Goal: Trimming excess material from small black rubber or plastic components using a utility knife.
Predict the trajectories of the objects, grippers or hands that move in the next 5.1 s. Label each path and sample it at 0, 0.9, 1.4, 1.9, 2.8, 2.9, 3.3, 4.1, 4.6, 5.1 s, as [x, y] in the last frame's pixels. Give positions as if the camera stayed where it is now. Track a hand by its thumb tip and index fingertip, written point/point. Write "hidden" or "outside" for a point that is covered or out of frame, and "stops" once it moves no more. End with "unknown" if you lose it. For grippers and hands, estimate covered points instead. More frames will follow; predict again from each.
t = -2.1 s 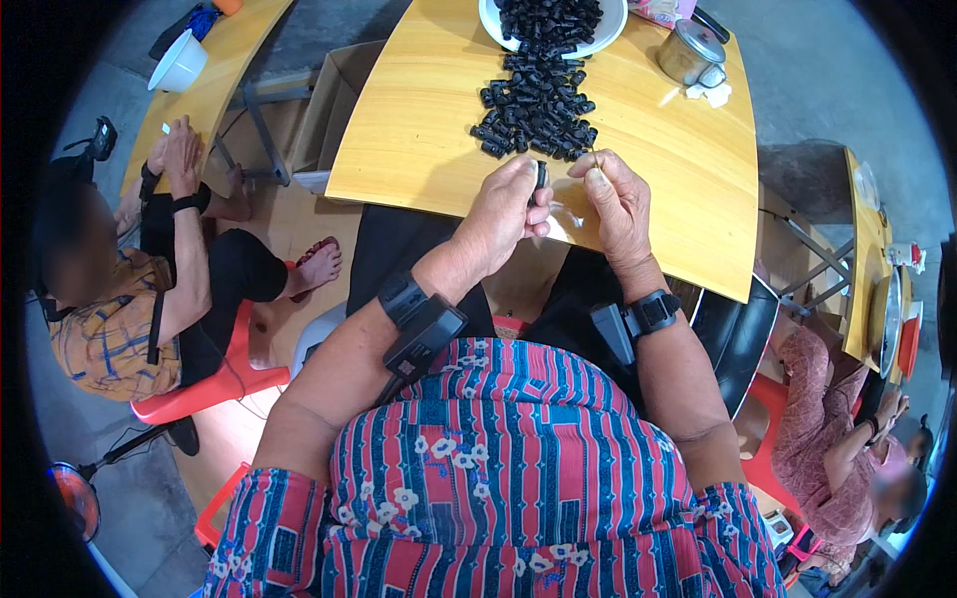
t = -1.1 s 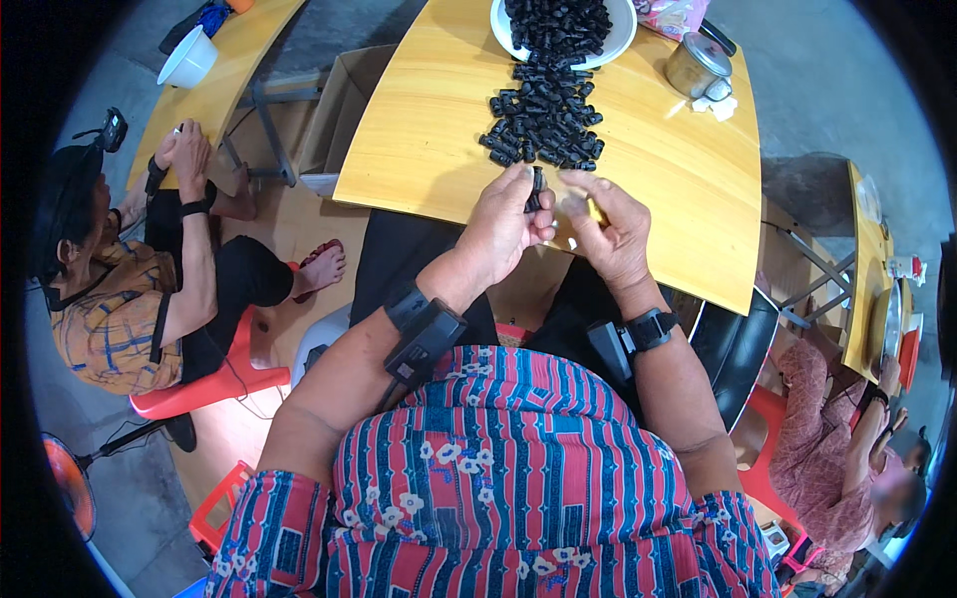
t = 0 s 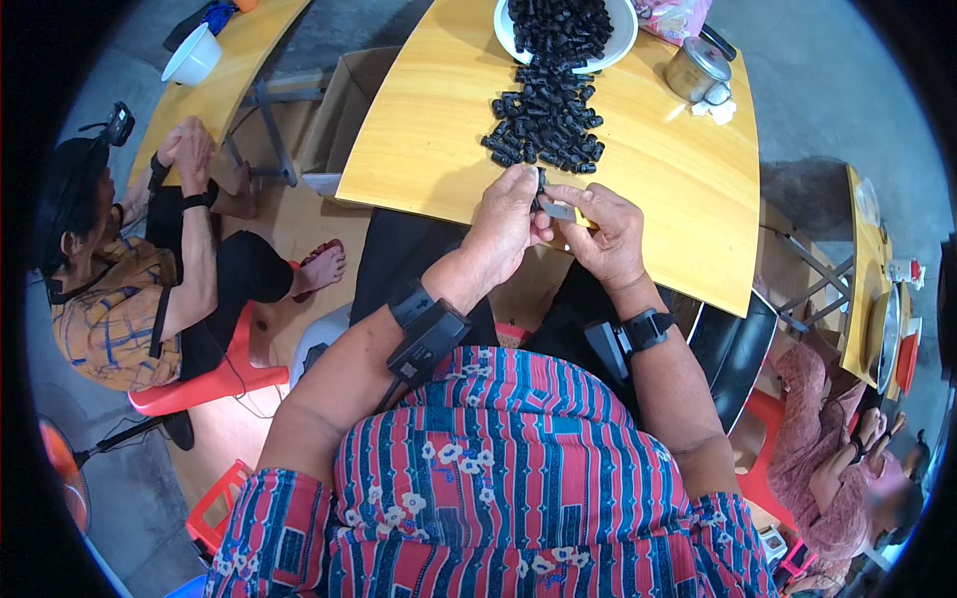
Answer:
yellow-handled utility knife: [576, 217] [598, 194] [597, 194] [597, 192] [594, 195] stops
small black plastic component: [502, 158] [502, 158] [502, 165] [503, 172] [556, 186] stops
left hand: [530, 169]/[544, 183] [490, 142]/[491, 145] [498, 170]/[493, 156] [495, 179]/[490, 163] [545, 186]/[546, 196] [544, 187]/[547, 197] [551, 188]/[551, 200] stops
right hand: [565, 213]/[558, 190] [574, 194]/[572, 182] [573, 195]/[571, 181] [574, 191]/[571, 182] [555, 209]/[568, 167] [555, 209]/[567, 168] [553, 209]/[562, 173] stops

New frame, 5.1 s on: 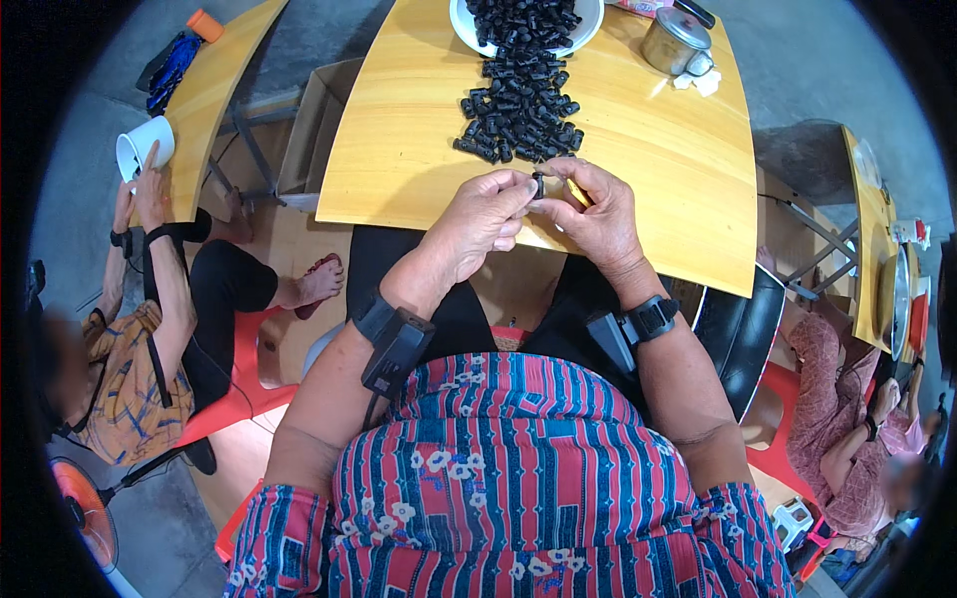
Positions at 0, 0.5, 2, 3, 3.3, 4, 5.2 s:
yellow-handled utility knife: [571, 185] [573, 173] [544, 190] [543, 190] [543, 191] [541, 190] [546, 202]
small black plastic component: [537, 184] [532, 172] [535, 173] [534, 175] [534, 176] [532, 175] [510, 174]
left hand: [532, 183]/[534, 194] [524, 166]/[531, 172] [524, 176]/[532, 179] [523, 176]/[534, 180] [523, 177]/[532, 182] [523, 177]/[531, 181] [506, 176]/[521, 176]
right hand: [537, 205]/[547, 169] [563, 182]/[560, 180] [540, 193]/[553, 197] [538, 194]/[551, 196] [538, 195]/[551, 197] [537, 196]/[547, 199] [527, 211]/[524, 173]

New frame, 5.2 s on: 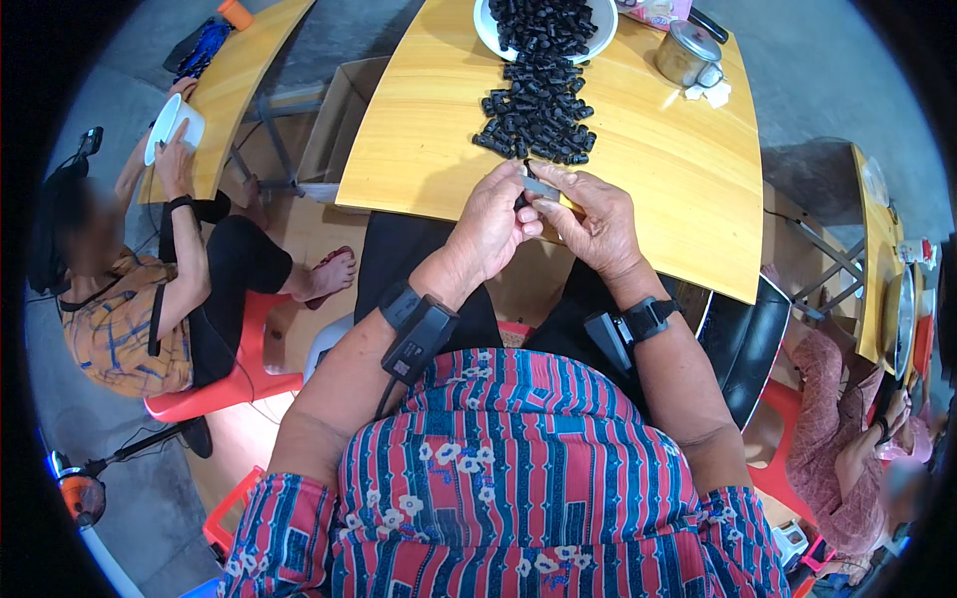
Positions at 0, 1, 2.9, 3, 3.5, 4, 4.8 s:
yellow-handled utility knife: [559, 197] [552, 148] [639, 153] [631, 164] [625, 172] [619, 174] [609, 181]
small black plastic component: [526, 170] [729, 329] hidden hidden hidden hidden hidden
small black plastic component: [484, 142] [484, 142] [484, 142] [484, 142] [484, 142] [490, 151] [548, 169]
left hand: [522, 172]/[536, 173] [732, 318]/[728, 332] outside [404, 8]/[429, 10] [492, 155]/[495, 132] [491, 165]/[486, 150] [540, 169]/[548, 176]
right hand: [540, 205]/[539, 169] [548, 161]/[547, 150] [616, 163]/[610, 151] [608, 170]/[602, 160] [603, 178]/[597, 165] [596, 180]/[592, 166] [574, 192]/[577, 166]

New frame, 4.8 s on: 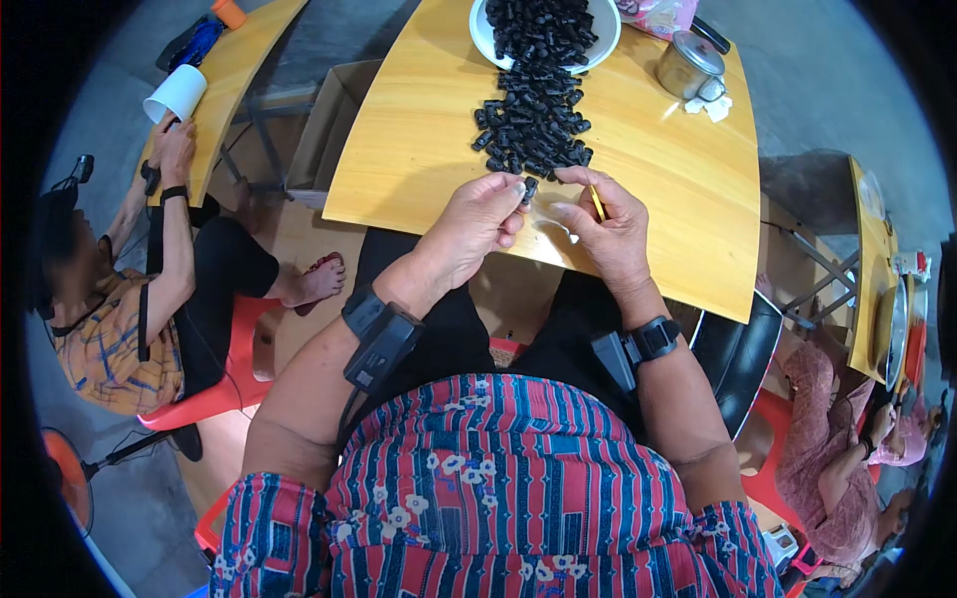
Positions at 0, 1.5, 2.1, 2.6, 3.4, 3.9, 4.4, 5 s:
yellow-handled utility knife: [595, 197] [580, 199] [542, 204] stops
left hand: [521, 185]/[530, 192] [549, 189]/[554, 201] [525, 179]/[530, 188] [527, 181]/[532, 193] [529, 183]/[538, 192] [530, 181]/[538, 188] [523, 182]/[537, 191] [526, 187]/[538, 196]
right hand: [557, 209]/[561, 180] [542, 220]/[555, 183] [540, 211]/[555, 215] [537, 211]/[556, 214] [538, 209]/[555, 214] [538, 200]/[553, 210] [543, 204]/[552, 213] [537, 208]/[553, 215]

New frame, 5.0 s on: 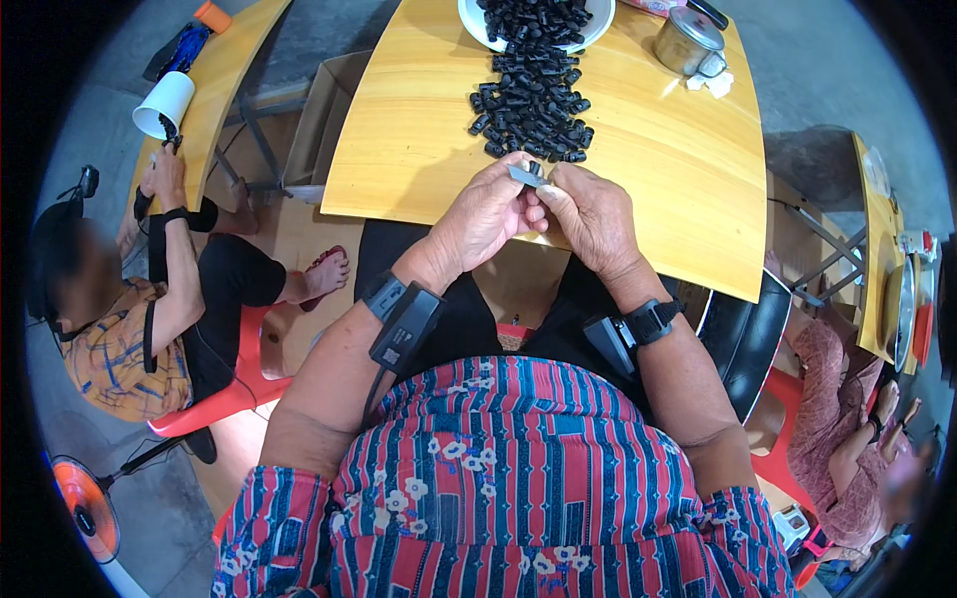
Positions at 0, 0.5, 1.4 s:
yellow-handled utility knife: [543, 184] [544, 182] [581, 171]
right hand: [539, 188]/[556, 194] [541, 186]/[556, 195] [564, 175]/[567, 178]

